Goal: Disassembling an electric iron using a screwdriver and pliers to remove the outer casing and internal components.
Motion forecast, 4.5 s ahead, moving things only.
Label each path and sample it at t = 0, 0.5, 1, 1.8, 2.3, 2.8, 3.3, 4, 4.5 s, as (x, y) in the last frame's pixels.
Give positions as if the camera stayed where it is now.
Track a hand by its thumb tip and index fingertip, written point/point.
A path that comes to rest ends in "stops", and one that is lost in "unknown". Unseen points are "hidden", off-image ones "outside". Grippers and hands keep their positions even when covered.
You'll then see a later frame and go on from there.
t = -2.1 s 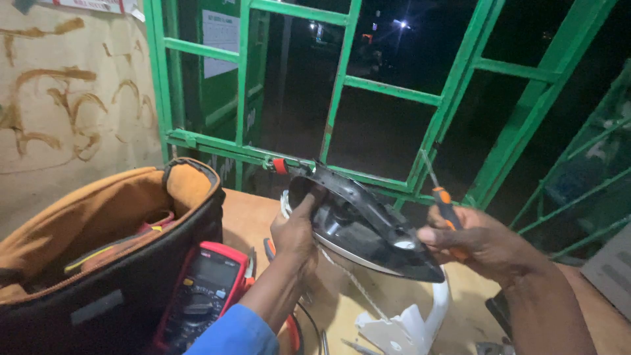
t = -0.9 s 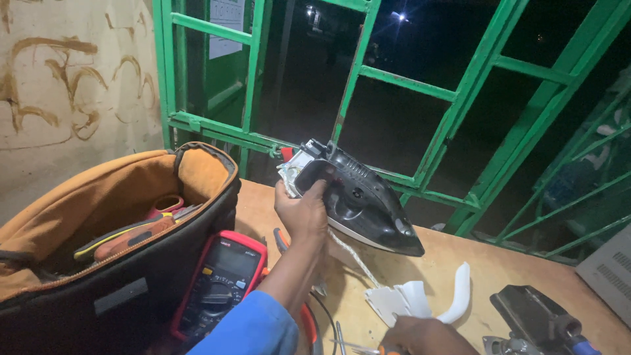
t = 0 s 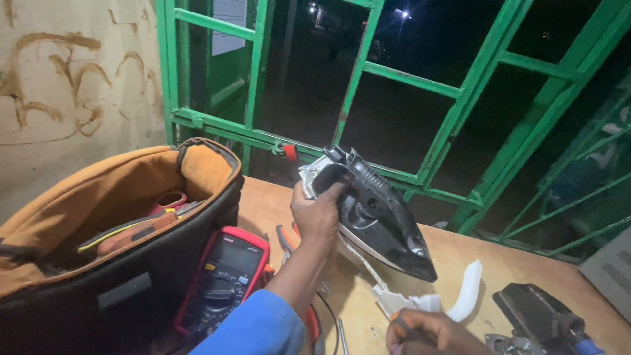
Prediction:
orange and black screwdriver: (399, 323) (413, 311) (522, 331) (531, 298) (497, 312) (414, 332) (413, 339) (537, 304) (465, 299)
black iron casing with handle: (373, 214) (369, 215) (365, 212) (360, 212) (361, 214) (359, 212) (357, 215) (356, 205) (361, 218)
white iron base with soleplate: (358, 244) (357, 245) (355, 243) (350, 242) (351, 244) (350, 242) (345, 246) (348, 234) (352, 251)
white plastic rear cover with curved arm: (422, 306) (423, 309) (423, 309) (423, 309) (423, 309) (412, 281) (410, 284) (407, 288) (410, 302)
small purple plastic piece: hidden (384, 336) hidden hidden hidden hidden hidden (491, 317) (491, 317)
left hand: (342, 181)/(324, 175) (340, 188)/(320, 182) (340, 184)/(312, 184) (332, 189)/(311, 188) (334, 188)/(312, 186) (332, 190)/(299, 189) (333, 193)/(299, 187) (324, 178)/(305, 187) (330, 176)/(325, 173)
right hand: (396, 347)/(399, 347) (393, 329)/(389, 322) (509, 352)/(516, 352) (535, 327)/(541, 332) (478, 330)/(484, 340) (415, 343)/(409, 336) (423, 352)/(418, 335) (537, 322)/(553, 330) (439, 309)/(424, 313)

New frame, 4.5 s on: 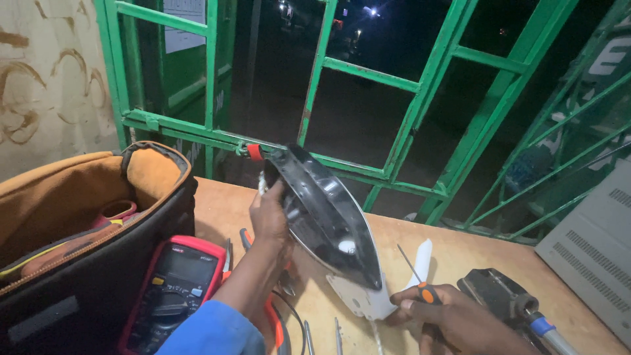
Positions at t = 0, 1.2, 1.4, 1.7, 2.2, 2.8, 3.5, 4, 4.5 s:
orange and black screwdriver: (426, 292) (438, 258) (443, 249) (482, 249) (475, 351) (457, 353) (453, 353) (452, 354) outside
black iron casing with handle: (323, 217) (386, 306) (383, 309) (384, 310) (373, 309) (374, 306) (375, 306) (374, 309) (367, 318)
white iron base with soleplate: (315, 251) (344, 318) (341, 323) (340, 324) (338, 327) (337, 323) (337, 325) (337, 326) (336, 333)
white plastic rear cover with curved arm: (377, 298) (429, 238) (428, 241) (432, 253) stops
left hand: (289, 176)/(285, 173) (399, 271)/(387, 260) (396, 277)/(374, 247) (397, 271)/(355, 265) (385, 263)/(343, 259) (387, 266)/(345, 254) (385, 263)/(343, 254) (382, 263)/(345, 252) (377, 262)/(344, 250)
right hand: (401, 304)/(389, 309) (427, 265)/(415, 240) (433, 248)/(429, 232) (466, 260)/(483, 254) outside/(445, 350) outside outside outside/(438, 343) outside

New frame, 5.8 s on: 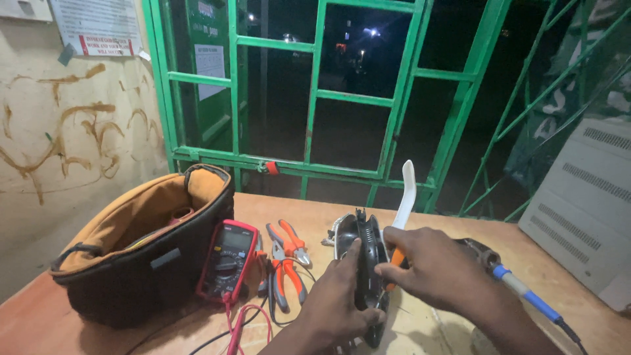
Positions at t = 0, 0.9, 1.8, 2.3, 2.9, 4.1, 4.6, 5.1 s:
orange and black screwdriver: (396, 259) (382, 244) (380, 251) (380, 244) (382, 248) (366, 251) (380, 248) (386, 248)
black iron casing with handle: (363, 266) (366, 270) (363, 274) (365, 269) (359, 261) (346, 245) (348, 245) (357, 251)
left hand: (380, 317)/(357, 237) (381, 275)/(378, 263) (376, 292)/(370, 281) (377, 291)/(369, 287) (378, 289)/(371, 287) (358, 260)/(355, 274) (377, 280)/(376, 282) (377, 293)/(377, 283)
right hand: (378, 269)/(391, 261) (387, 218)/(378, 238) (387, 218)/(376, 236) (391, 215)/(373, 234) (388, 215)/(375, 234) (374, 217)/(358, 248) (383, 217)/(371, 242) (392, 220)/(382, 234)

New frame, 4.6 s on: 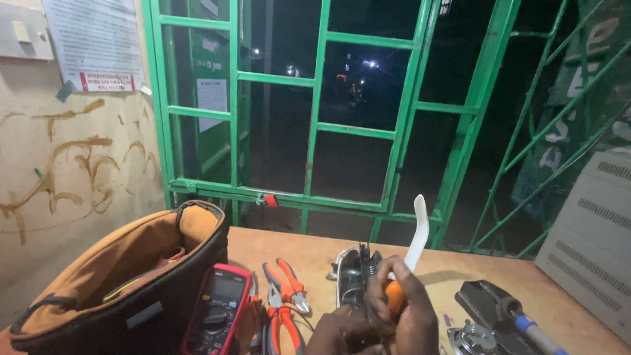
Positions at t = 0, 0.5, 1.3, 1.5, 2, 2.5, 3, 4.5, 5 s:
orange and black screwdriver: (392, 299) (399, 300) (405, 304) (406, 296) (409, 295) (409, 295) (407, 300) (538, 289) (586, 276)
black iron casing with handle: (355, 291) (364, 297) (366, 302) (365, 301) (366, 303) (368, 311) (367, 314) (374, 301) (374, 301)
white iron base with soleplate: (338, 269) (343, 273) (344, 276) (342, 275) (342, 273) (343, 273) (341, 272) (350, 306) (350, 306)
left hand: (388, 334)/(388, 336) (389, 348)/(389, 336) (393, 349)/(399, 341) (393, 349)/(393, 340) (393, 343)/(386, 335) (363, 313)/(370, 312) (353, 312)/(362, 306) (459, 350)/(446, 345) (491, 347)/(473, 335)
right hand: (394, 262)/(381, 290) (404, 267)/(394, 282) (405, 269)/(389, 286) (378, 288)/(382, 278) (374, 285)/(384, 283) (382, 282)/(384, 291) (383, 287)/(383, 296) (554, 258)/(536, 261) (560, 250)/(561, 267)

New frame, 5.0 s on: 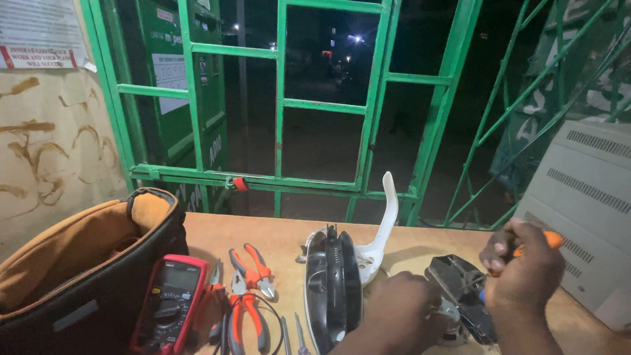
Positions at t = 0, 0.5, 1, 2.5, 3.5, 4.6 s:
orange and black screwdriver: (532, 248) (337, 276) (408, 229) (499, 203) (545, 201) (618, 199)
black iron casing with handle: (333, 286) (319, 273) (369, 241) (437, 209) (469, 200) (519, 197)
white iron base with soleplate: (308, 292) (304, 255) (330, 286) (319, 265) (302, 268) (323, 300)
white plastic rear cover with curved arm: (377, 247) (377, 247) (377, 247) (375, 258) (393, 286) (400, 285)
left hand: (444, 321)/(427, 310) (294, 290)/(302, 265) (299, 294)/(303, 276) (353, 271)/(309, 226) (330, 331)/(373, 335) (299, 320)/(356, 332)
right hand: (510, 223)/(510, 240) (318, 283)/(337, 281) (385, 221)/(390, 244) (470, 191)/(448, 191) (509, 188)/(484, 184) (569, 184)/(536, 187)

